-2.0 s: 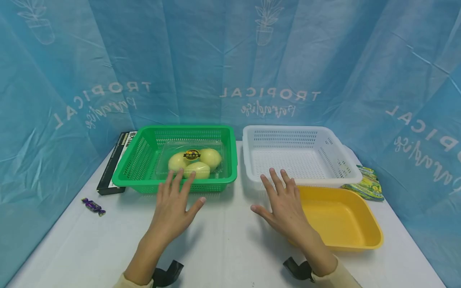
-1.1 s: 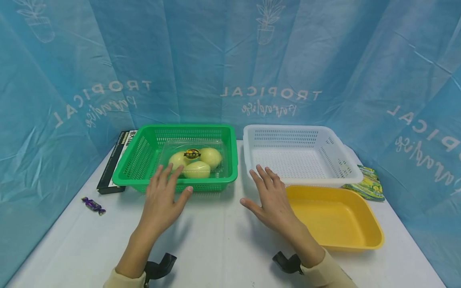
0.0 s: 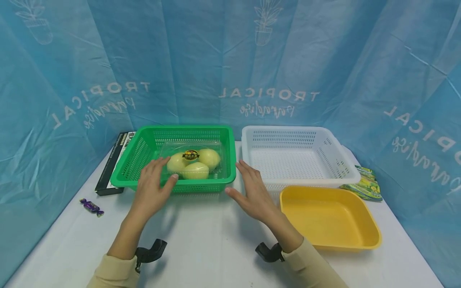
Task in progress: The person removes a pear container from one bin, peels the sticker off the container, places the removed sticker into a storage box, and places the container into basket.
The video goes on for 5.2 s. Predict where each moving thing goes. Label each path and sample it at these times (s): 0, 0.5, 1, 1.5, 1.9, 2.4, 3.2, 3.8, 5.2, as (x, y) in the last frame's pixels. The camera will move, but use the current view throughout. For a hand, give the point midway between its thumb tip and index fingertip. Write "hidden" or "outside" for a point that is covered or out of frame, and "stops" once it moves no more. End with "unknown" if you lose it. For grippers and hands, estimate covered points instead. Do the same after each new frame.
left hand: (169, 165) (165, 162) (163, 160) (161, 156) (159, 154) (158, 151) (160, 149) (161, 148) (165, 153)
right hand: (227, 175) (223, 170) (221, 169) (219, 168) unknown

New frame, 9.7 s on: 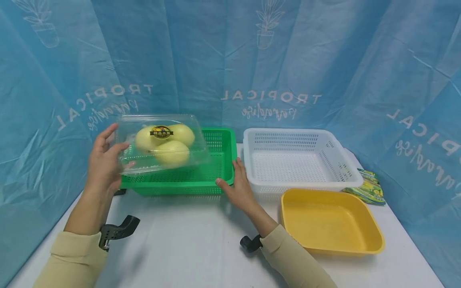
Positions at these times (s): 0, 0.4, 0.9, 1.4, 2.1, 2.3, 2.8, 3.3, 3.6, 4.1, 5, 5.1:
clear plastic container of pears: (162, 144) (159, 151) (163, 167) (166, 190) (171, 219) (175, 227) (183, 235) (188, 235) (191, 234) (198, 233) (208, 232) (209, 232)
black and gold fruit sticker: (161, 131) (158, 139) (160, 155) (162, 178) (168, 207) (173, 216) (182, 224) (187, 225) (191, 224) (198, 223) (208, 222) (209, 222)
left hand: (118, 132) (109, 141) (108, 161) (108, 185) (116, 210) (121, 217) (135, 224) (143, 224) (148, 223) (158, 222) (170, 222) (171, 221)

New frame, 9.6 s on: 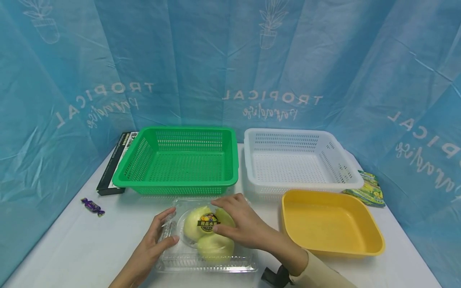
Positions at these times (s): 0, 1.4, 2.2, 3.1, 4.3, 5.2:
right hand: (207, 214) (199, 216) (199, 221) (201, 223) (206, 225) (206, 225)

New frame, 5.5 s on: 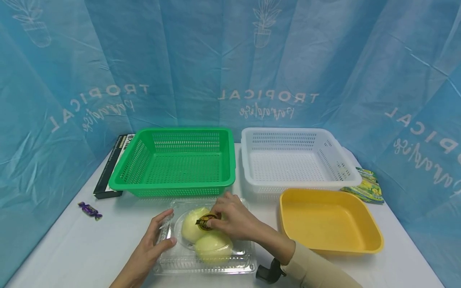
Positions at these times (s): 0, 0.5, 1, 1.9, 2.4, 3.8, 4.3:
black and gold fruit sticker: (207, 222) (217, 213) (239, 209) (284, 201) (299, 205) (315, 221) (314, 226)
right hand: (205, 223) (213, 215) (236, 212) (279, 204) (296, 207) (311, 222) (309, 226)

